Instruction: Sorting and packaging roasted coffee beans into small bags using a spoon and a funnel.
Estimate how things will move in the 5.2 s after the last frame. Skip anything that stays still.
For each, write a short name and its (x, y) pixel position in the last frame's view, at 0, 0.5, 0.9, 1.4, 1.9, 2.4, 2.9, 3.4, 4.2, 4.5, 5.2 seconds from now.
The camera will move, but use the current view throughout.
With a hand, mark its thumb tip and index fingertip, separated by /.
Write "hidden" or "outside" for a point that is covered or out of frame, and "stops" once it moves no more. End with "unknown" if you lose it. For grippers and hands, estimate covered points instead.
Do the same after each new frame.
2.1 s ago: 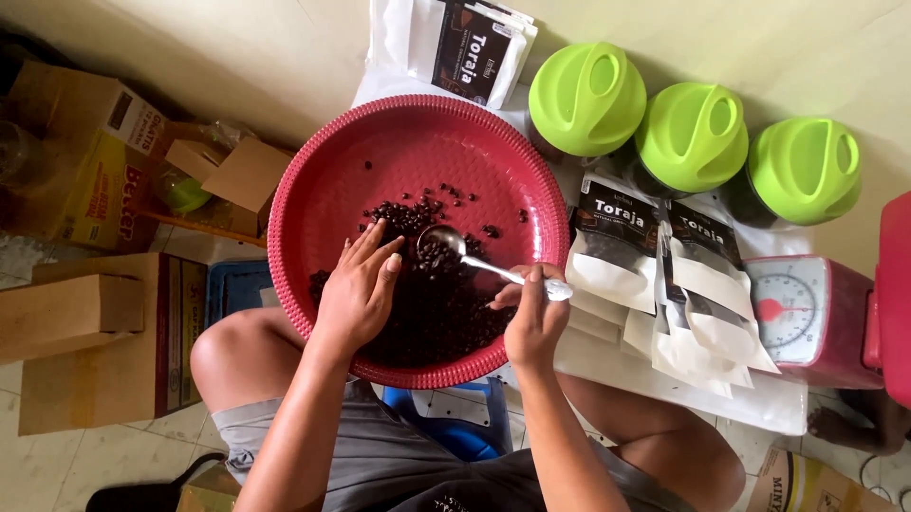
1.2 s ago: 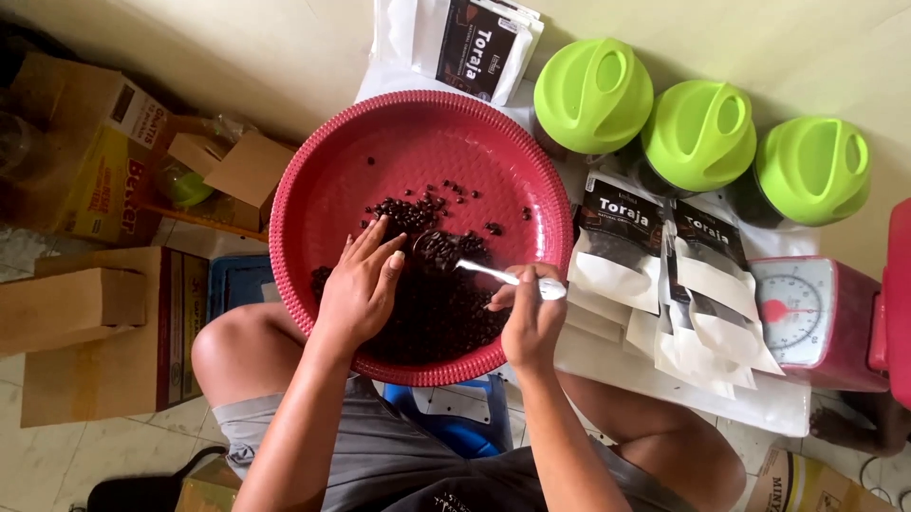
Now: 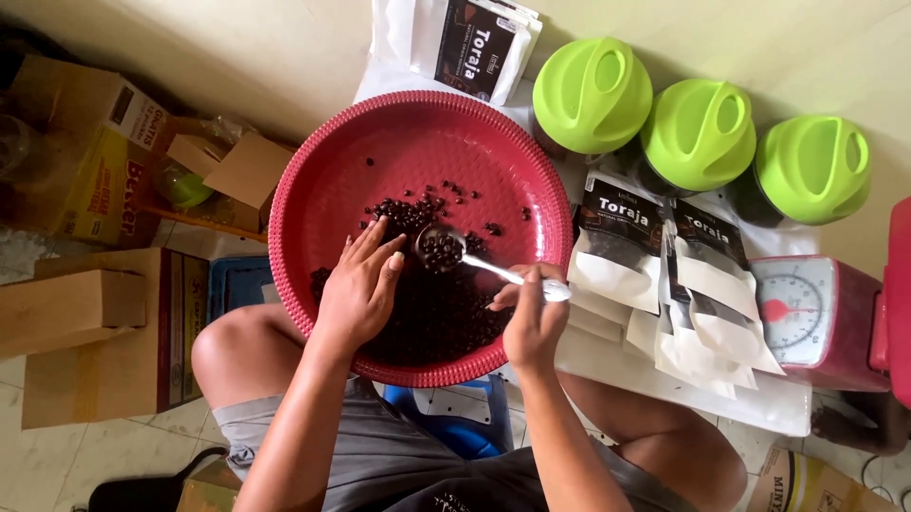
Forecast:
metal spoon: (487, 266) (484, 271) (485, 271) (490, 264) (486, 266) (489, 266) (493, 262) (492, 267) (766, 327) outside outside
left hand: (400, 256)/(407, 237) (399, 257)/(406, 237) (399, 257)/(406, 237) (398, 257)/(405, 237) (401, 257)/(406, 239) (400, 256)/(405, 238) (399, 256)/(406, 238) (401, 257)/(407, 239) (482, 278)/(494, 254) (483, 278)/(492, 250) (415, 259)/(415, 236)
right hand: (537, 272)/(518, 278) (534, 272)/(515, 276) (535, 271)/(515, 276) (545, 271)/(524, 273) (534, 273)/(516, 277) (542, 272)/(524, 273) (545, 270)/(527, 272) (538, 270)/(521, 276) (871, 384)/(848, 381) outside outside

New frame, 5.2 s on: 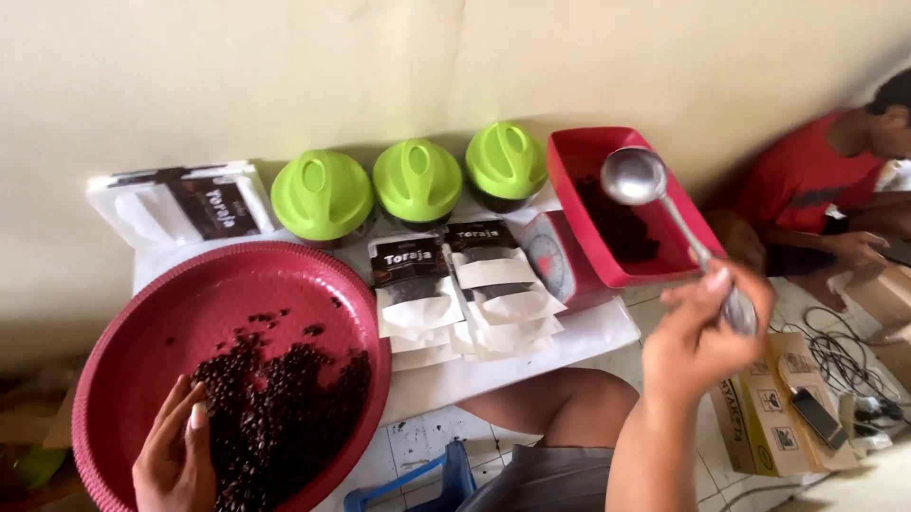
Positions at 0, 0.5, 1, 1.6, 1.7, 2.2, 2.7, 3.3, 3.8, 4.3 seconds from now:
metal spoon: (680, 225) (357, 351) (326, 413) (301, 386) (297, 378) (305, 376) (304, 373) (305, 372) (303, 375) (301, 378)
left hand: (202, 409)/(200, 388) (175, 424)/(193, 400) (199, 424)/(219, 397) (149, 443)/(200, 398) (145, 443)/(195, 398) (169, 438)/(202, 399) (173, 436)/(206, 399) stops
right hand: (724, 276)/(715, 272) (387, 368)/(374, 372) (352, 407)/(347, 419) (323, 358)/(324, 377) (324, 352)/(323, 370) (335, 355)/(329, 374) (337, 351)/(327, 367) (341, 349)/(333, 366) (339, 349)/(329, 366) (332, 355)/(323, 371)

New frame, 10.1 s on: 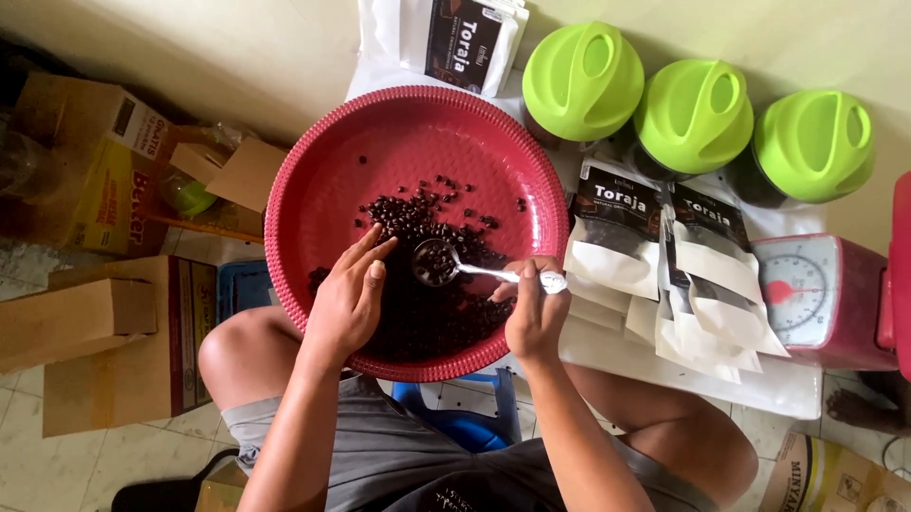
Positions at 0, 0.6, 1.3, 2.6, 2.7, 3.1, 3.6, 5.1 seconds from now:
metal spoon: (484, 272) (486, 268) (490, 266) (539, 292) (573, 299) outside outside (649, 294)
left hand: (376, 261)/(397, 239) (376, 262)/(397, 240) (380, 264)/(396, 241) (381, 270)/(417, 245) (403, 271)/(440, 246) (467, 295)/(500, 271) (459, 299)/(493, 273) (504, 252)/(522, 234)
right hand: (532, 265)/(510, 277) (532, 265)/(507, 278) (544, 268)/(523, 274) (594, 298)/(572, 305) (637, 315)/(614, 322) outside outside (692, 345)/(663, 327)

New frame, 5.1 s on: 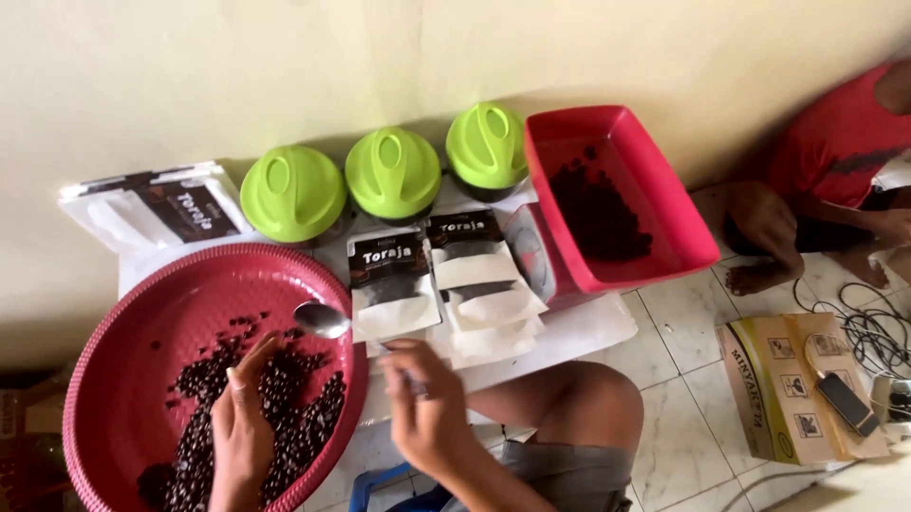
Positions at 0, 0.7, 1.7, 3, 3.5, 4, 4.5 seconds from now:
metal spoon: (363, 343) (320, 368) (249, 399) stops
white and black Toraja pouch: (161, 213) (161, 213) (150, 220) (287, 309) (245, 339) (242, 346) (263, 332)
left hand: (232, 378)/(275, 344) (168, 379)/(209, 359) (91, 357)/(75, 347) (153, 376)/(132, 362) (200, 418)/(208, 355) (187, 429)/(197, 364) (224, 407)/(255, 395)
right hand: (395, 370)/(383, 364) (333, 382)/(349, 345) (160, 243)/(148, 199) (336, 338)/(346, 336) (248, 428)/(215, 373) (220, 425)/(200, 396) (240, 407)/(234, 418)

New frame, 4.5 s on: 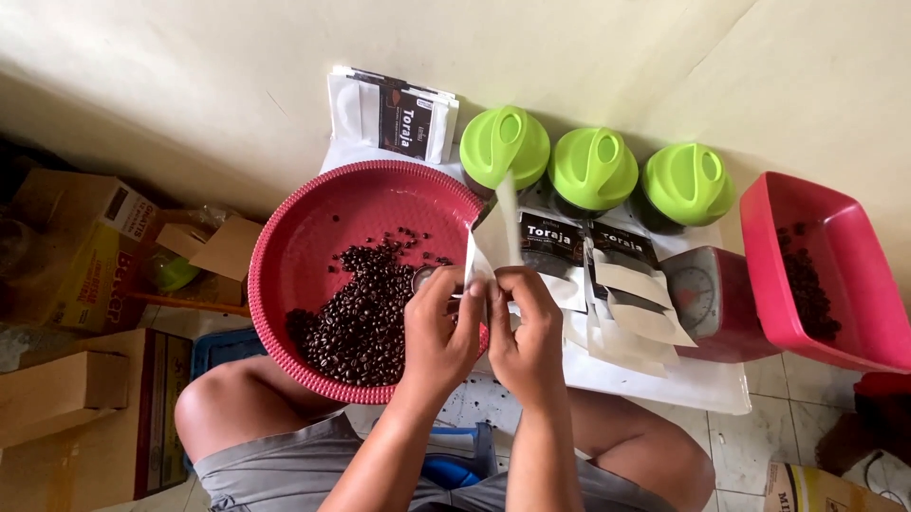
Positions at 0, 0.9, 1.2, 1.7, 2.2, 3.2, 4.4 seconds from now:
white and black Toraja pouch: (488, 242) (494, 254) (500, 261) (503, 257) (495, 248) (418, 264) (406, 254)
left hand: (475, 280)/(488, 284) (490, 287)/(482, 313) (479, 283)/(472, 312) (473, 284)/(470, 314) (479, 282)/(474, 302) (414, 263)/(453, 260) (432, 265)/(414, 247)
right hand: (498, 284)/(483, 291) (508, 284)/(495, 307) (504, 283)/(500, 312) (505, 280)/(496, 309) (503, 273)/(493, 279) (480, 306)/(462, 299) (448, 319)/(448, 306)

